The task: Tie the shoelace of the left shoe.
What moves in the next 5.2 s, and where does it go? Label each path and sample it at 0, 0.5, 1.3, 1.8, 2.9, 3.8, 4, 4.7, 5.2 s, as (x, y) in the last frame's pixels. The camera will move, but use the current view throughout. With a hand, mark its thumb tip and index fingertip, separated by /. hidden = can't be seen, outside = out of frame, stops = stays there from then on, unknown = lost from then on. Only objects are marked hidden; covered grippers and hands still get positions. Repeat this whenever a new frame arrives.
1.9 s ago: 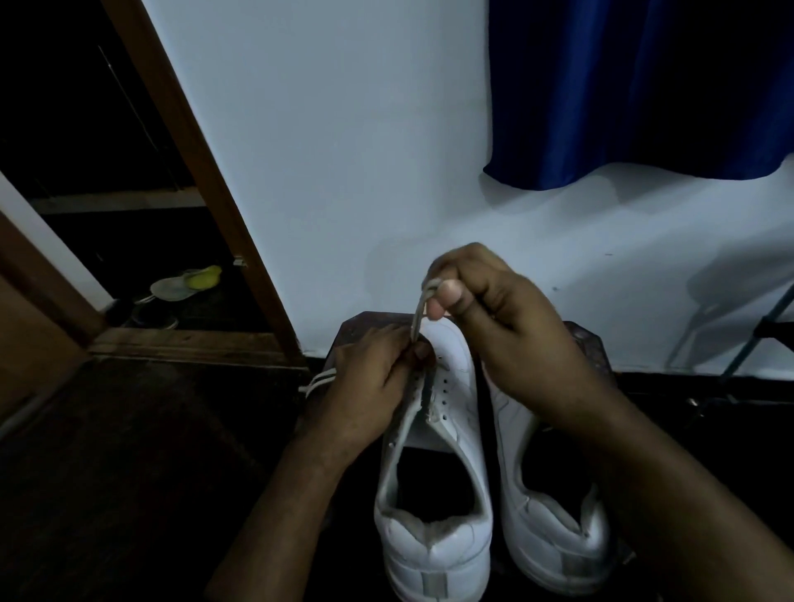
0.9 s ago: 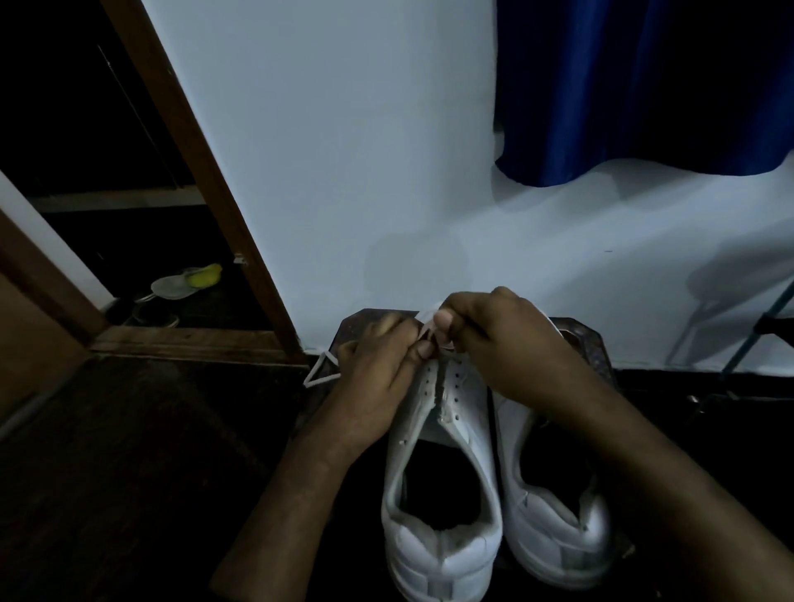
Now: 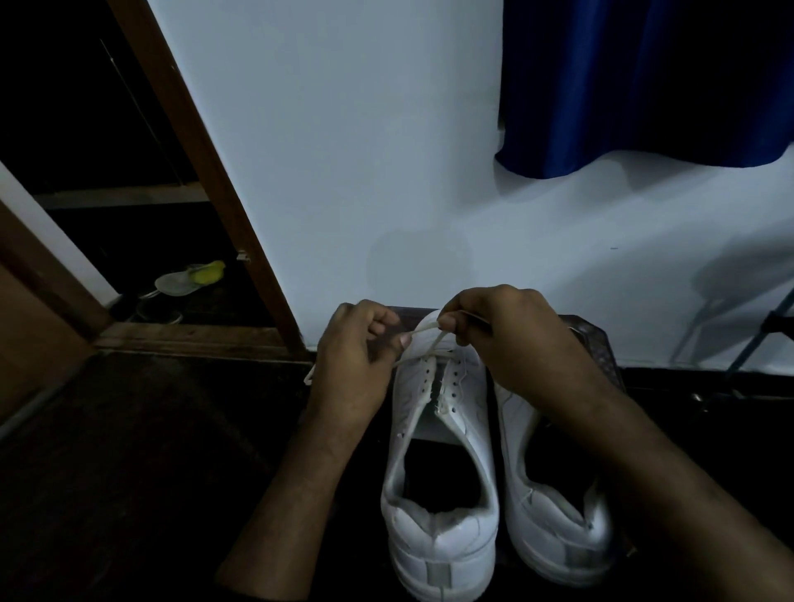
white shoelace: (429, 341) (426, 343) (445, 337) (440, 324) (441, 317) (451, 350) (445, 336) (443, 308) (452, 305)
left hand: (402, 335)/(397, 326) (421, 361)/(418, 368) (439, 337)/(459, 332) (481, 353)/(461, 307) (457, 341)/(462, 340) (456, 349)/(472, 336) (460, 342)/(460, 345) (456, 339)/(439, 338) (474, 370)/(434, 290)
right hand: (442, 311)/(442, 323) (433, 317)/(431, 326) (446, 317)/(455, 329) (447, 315)/(452, 324) (459, 282)/(458, 316) (450, 335)/(462, 342) (446, 312)/(461, 334) (471, 259)/(462, 296) (476, 253)/(459, 278)

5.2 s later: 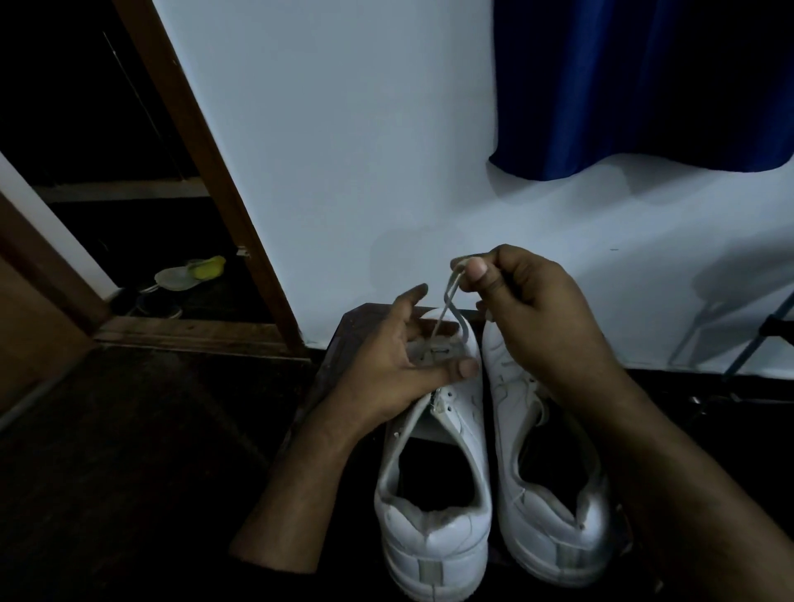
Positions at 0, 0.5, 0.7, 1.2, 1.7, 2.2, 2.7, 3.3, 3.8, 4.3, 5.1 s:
white shoelace: (449, 304) (453, 302) (473, 284) (456, 345) (445, 332) (437, 333) (462, 340) (432, 297) (424, 305) (431, 319) (450, 348)
left hand: (471, 369)/(432, 289) (448, 317)/(458, 333) (447, 322)/(458, 342) (454, 345)/(464, 348) (464, 353)/(458, 330) (456, 353)/(445, 340) (444, 326)/(449, 332) (400, 346)/(405, 319) (366, 328)/(380, 347) (397, 306)/(408, 314) (439, 324)/(444, 314)
right hand: (474, 252)/(457, 278) (468, 255)/(460, 285) (503, 233)/(477, 270) (466, 331)/(467, 335) (455, 304)/(465, 339) (444, 303)/(461, 338) (443, 315)/(443, 301) (483, 239)/(479, 291) (473, 260)/(471, 296) (452, 303)/(449, 326) (445, 315)/(446, 322)

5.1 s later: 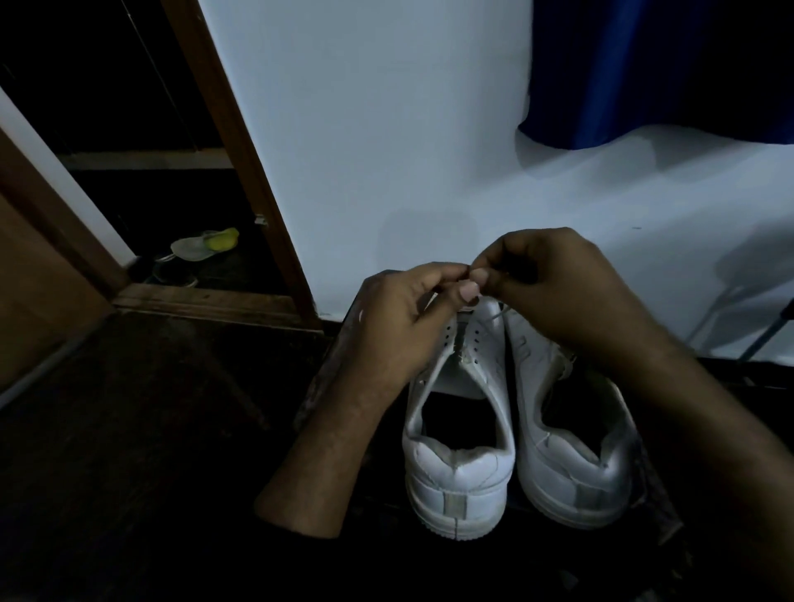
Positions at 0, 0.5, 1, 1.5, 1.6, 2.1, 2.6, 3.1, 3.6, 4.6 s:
white shoelace: (478, 304) (483, 297) (473, 308) (477, 312) (474, 315) (477, 307) (477, 309) (477, 308) (481, 305) (515, 274)
left hand: (469, 280)/(473, 272) (444, 302)/(449, 309) (465, 321)/(468, 329) (462, 327)/(466, 328) (459, 331)/(462, 328) (468, 317)/(469, 323) (464, 317)/(466, 330) (468, 321)/(471, 330) (475, 314)/(478, 323) (447, 271)/(453, 267)
right hand: (475, 271)/(475, 278) (442, 388)/(472, 335) (501, 327)/(512, 340) (507, 326)/(513, 337) (505, 325)/(511, 340) (509, 325)/(514, 332) (511, 328)/(508, 339) (505, 329)/(505, 345) (499, 317)/(499, 333) (552, 210)/(534, 233)

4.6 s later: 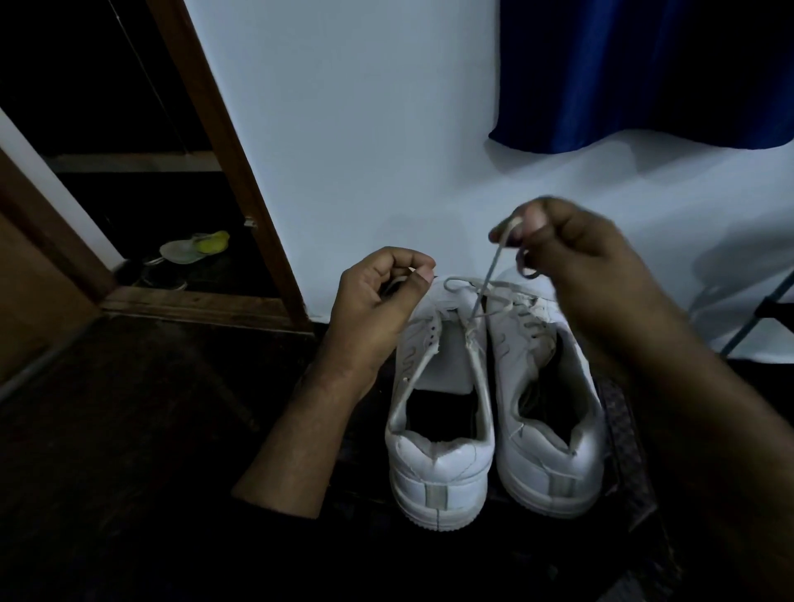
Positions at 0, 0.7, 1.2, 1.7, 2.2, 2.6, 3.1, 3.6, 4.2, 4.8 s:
white shoelace: (490, 273) (499, 268) (478, 298) (480, 322) (499, 367) (476, 304) (443, 300) (457, 292) (484, 238) (501, 239)
left hand: (427, 271)/(433, 267) (447, 283)/(450, 276) (461, 303)/(476, 303) (474, 336)/(491, 315) (484, 330)/(487, 328) (484, 260)/(480, 294) (436, 245)/(429, 284) (455, 267)/(463, 299) (450, 246)/(448, 245) (501, 279)/(478, 262)
right hand: (524, 212)/(506, 234) (533, 206)/(517, 241) (496, 283)/(487, 303) (488, 303)/(488, 336) (509, 344)/(501, 365) (484, 295)/(479, 250) (452, 314)/(452, 299) (451, 296)/(452, 309) (535, 200)/(501, 226) (542, 206)/(522, 212)

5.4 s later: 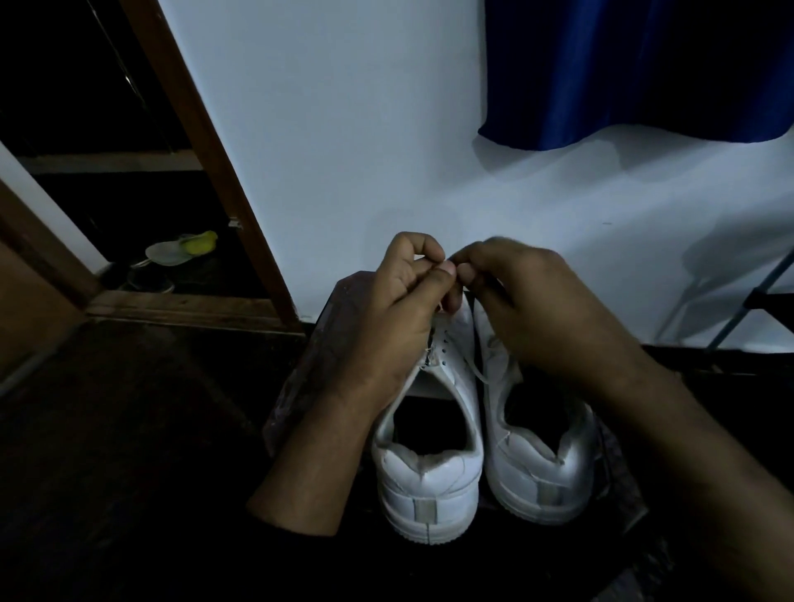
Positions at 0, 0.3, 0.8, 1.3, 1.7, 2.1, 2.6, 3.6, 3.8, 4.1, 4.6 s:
white shoelace: (454, 279) (438, 284) (425, 295) (415, 317) (415, 317) (410, 312) (408, 325) (402, 330) (423, 321) (372, 331) (418, 326)
left hand: (443, 269)/(441, 263) (429, 269)/(427, 266) (428, 374)/(438, 335) (410, 338)/(424, 341) (397, 326)/(411, 339) (392, 306)/(397, 318) (400, 337)/(392, 353) (360, 278)/(351, 303) (411, 330)/(401, 351) (354, 284)/(347, 297) (412, 325)/(400, 347)
right hand: (460, 268)/(447, 274) (444, 271)/(441, 276) (448, 300)/(449, 305) (432, 314)/(437, 328) (425, 319)/(426, 326) (414, 299)/(440, 302) (418, 320)/(437, 312) (456, 299)/(447, 296) (451, 305)/(442, 301) (439, 316)/(438, 309) (440, 333)/(454, 332)

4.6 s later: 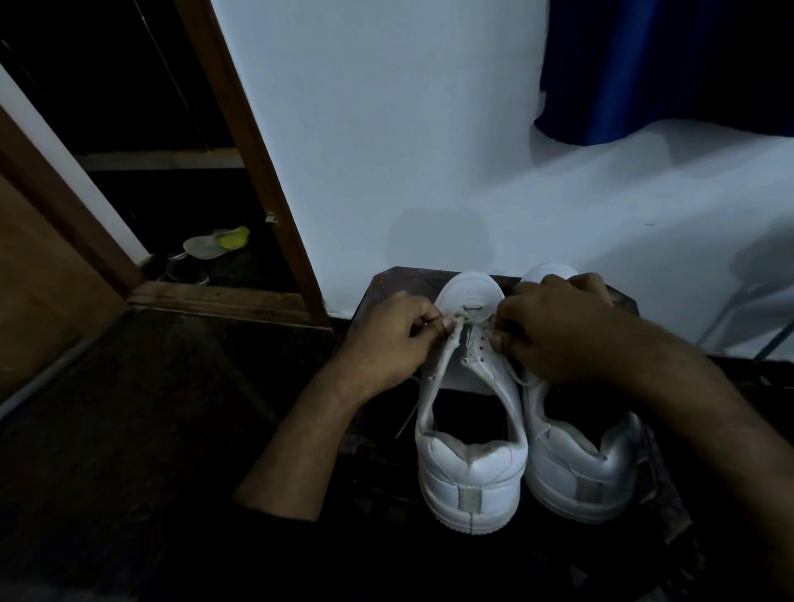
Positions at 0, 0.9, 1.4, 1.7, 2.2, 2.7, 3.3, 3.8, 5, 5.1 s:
white shoelace: (459, 320) (488, 287) (470, 243) (484, 279) (484, 288) (475, 293) (462, 306) (452, 322) (423, 328) (411, 338)
left hand: (453, 319)/(441, 340) (455, 244)/(471, 290) (446, 223)/(527, 264) (461, 238)/(484, 247) (449, 266)/(455, 266) (460, 274)/(465, 280) (451, 287)/(452, 289) (443, 347)/(456, 324) (367, 284)/(375, 288) (366, 277)/(373, 289)
right hand: (483, 327)/(495, 328) (495, 232)/(482, 242) (507, 206)/(474, 198) (517, 210)/(490, 227) (509, 275)/(513, 274) (488, 277)/(486, 282) (459, 303)/(462, 304) (458, 317)/(464, 319) (487, 242)/(511, 292) (488, 244)/(513, 292)

